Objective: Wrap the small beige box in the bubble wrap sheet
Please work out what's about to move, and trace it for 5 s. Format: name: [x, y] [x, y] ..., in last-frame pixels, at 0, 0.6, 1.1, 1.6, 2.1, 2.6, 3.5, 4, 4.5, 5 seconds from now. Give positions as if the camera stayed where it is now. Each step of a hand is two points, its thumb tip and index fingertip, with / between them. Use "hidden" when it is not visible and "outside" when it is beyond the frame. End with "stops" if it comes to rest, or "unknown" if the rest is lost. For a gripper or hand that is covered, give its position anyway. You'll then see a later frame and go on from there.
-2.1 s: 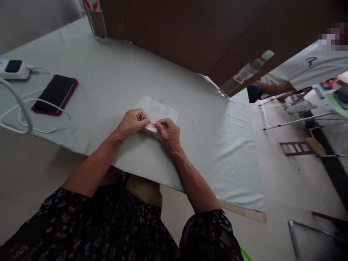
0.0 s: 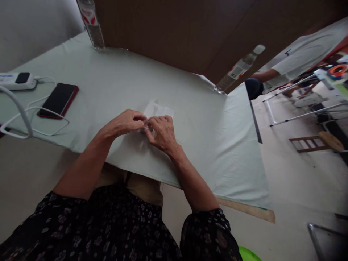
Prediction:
bubble wrap sheet: [158, 116] [156, 119] [156, 120] [153, 116] [151, 117] [150, 116] [152, 115] [150, 128] [151, 125] [151, 124]
left hand: [141, 125]/[146, 127] [148, 127]/[149, 125] [150, 127]/[149, 128] [149, 127]/[150, 128] [148, 127]/[150, 117] [149, 128]/[148, 124] [150, 128]/[155, 123] [151, 130]/[150, 120] [149, 126]/[150, 121] [151, 129]/[152, 114]
right hand: [146, 129]/[145, 126] [168, 122]/[167, 122] [160, 128]/[169, 119] [153, 121]/[159, 110] [151, 131]/[150, 114] [163, 121]/[162, 114] [152, 110]/[155, 112] [152, 127]/[150, 127] [150, 124]/[152, 123] [157, 124]/[160, 118]

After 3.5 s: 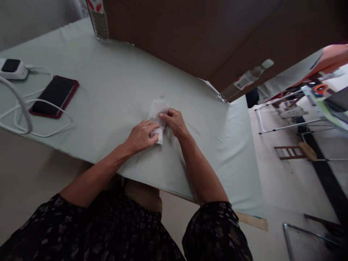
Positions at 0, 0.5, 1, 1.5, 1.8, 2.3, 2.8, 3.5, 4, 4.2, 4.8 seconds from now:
bubble wrap sheet: [158, 120] [156, 134] [157, 131] [157, 130] [156, 129] [156, 130] [157, 130] [156, 132] stops
left hand: [155, 134]/[160, 128] [156, 136]/[155, 124] [156, 132]/[156, 126] [157, 136]/[158, 119] [157, 137]/[153, 116] [159, 136]/[159, 120] [156, 132]/[156, 118] [157, 130]/[156, 120] [152, 124]/[153, 121] [152, 123]/[153, 122] [149, 120]/[150, 118]
right hand: [159, 114]/[161, 116] [159, 134]/[156, 134] [156, 130]/[157, 128] [164, 130]/[166, 123] [151, 141]/[154, 123] [153, 139]/[154, 125] [154, 137]/[161, 115] [159, 117]/[161, 112] [154, 140]/[150, 137] [163, 134]/[163, 123] [156, 138]/[163, 121]

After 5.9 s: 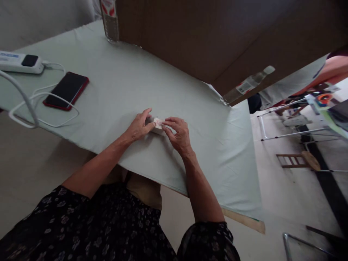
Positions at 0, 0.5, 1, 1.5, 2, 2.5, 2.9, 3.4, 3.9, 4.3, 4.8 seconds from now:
small beige box: [157, 125] [157, 124] [157, 125] [159, 126] [159, 127] [155, 134] [155, 133] [159, 131] stops
bubble wrap sheet: [157, 125] [157, 124] [157, 125] [160, 125] [162, 125] [166, 126] [163, 126] [163, 120] [164, 120] [162, 119] [162, 122]
left hand: [154, 124]/[152, 109] [154, 124]/[153, 111] [155, 124]/[154, 112] [155, 126]/[155, 112] [158, 131]/[159, 117] [162, 127]/[163, 118] [161, 124]/[161, 120] [155, 119]/[153, 116] [145, 117]/[144, 119] [137, 114]/[138, 108] [151, 116]/[150, 112]
right hand: [163, 126]/[160, 124] [162, 120]/[160, 123] [161, 123]/[161, 128] [167, 114]/[165, 116] [174, 100]/[170, 103] [182, 97]/[178, 100] [170, 112]/[174, 118] [178, 120]/[175, 125] [182, 120]/[180, 124] [186, 120]/[185, 121] [170, 136]/[165, 132]

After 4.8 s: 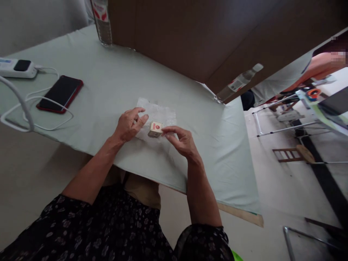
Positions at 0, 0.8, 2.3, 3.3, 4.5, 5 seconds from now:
small beige box: [156, 130] [182, 127] [186, 131] [154, 125] stops
bubble wrap sheet: [157, 121] [153, 123] [153, 123] [153, 123] [154, 113] [156, 115]
left hand: [146, 116]/[145, 112] [148, 141]/[148, 127] [143, 137]/[145, 118] [143, 138]/[146, 118] [151, 120]/[148, 122] [151, 122]/[148, 123]
right hand: [165, 135]/[160, 131] [178, 131]/[181, 120] [182, 133]/[189, 123] [151, 131]/[149, 117] [159, 122]/[160, 123] [158, 124]/[158, 126]

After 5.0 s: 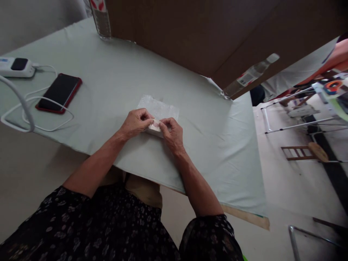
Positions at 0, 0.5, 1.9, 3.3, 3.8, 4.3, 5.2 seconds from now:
bubble wrap sheet: [158, 114] [158, 117] [158, 116] [165, 121] [161, 117] [159, 114] [161, 114]
left hand: [153, 121]/[150, 122] [153, 122]/[150, 124] [141, 121]/[136, 123] [154, 127]/[156, 127] [156, 127]/[157, 128] [157, 128]/[158, 115] [157, 129]/[162, 126]
right hand: [160, 123]/[160, 125] [166, 122]/[164, 121] [147, 130]/[146, 126] [165, 128]/[176, 117] [160, 123]/[171, 110] [161, 132]/[159, 114] [158, 113]/[162, 117]

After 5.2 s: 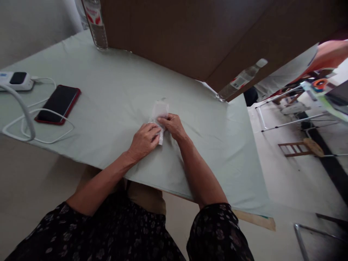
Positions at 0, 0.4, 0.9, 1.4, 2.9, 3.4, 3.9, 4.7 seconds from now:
bubble wrap sheet: [160, 120] [158, 134] [156, 136] [156, 132] [153, 137] [153, 138] [152, 138] [155, 136]
left hand: [157, 134]/[161, 132] [155, 134]/[152, 118] [153, 136]/[154, 130] [157, 134]/[156, 124] [154, 134]/[154, 125] [154, 134]/[157, 123] [152, 133]/[157, 125] [153, 138]/[155, 121]
right hand: [157, 119]/[160, 122] [158, 133]/[153, 132] [156, 138]/[155, 129] [160, 128]/[159, 134] [155, 135]/[153, 135] [152, 126]/[151, 129] [153, 136]/[150, 134] [151, 143]/[157, 124]

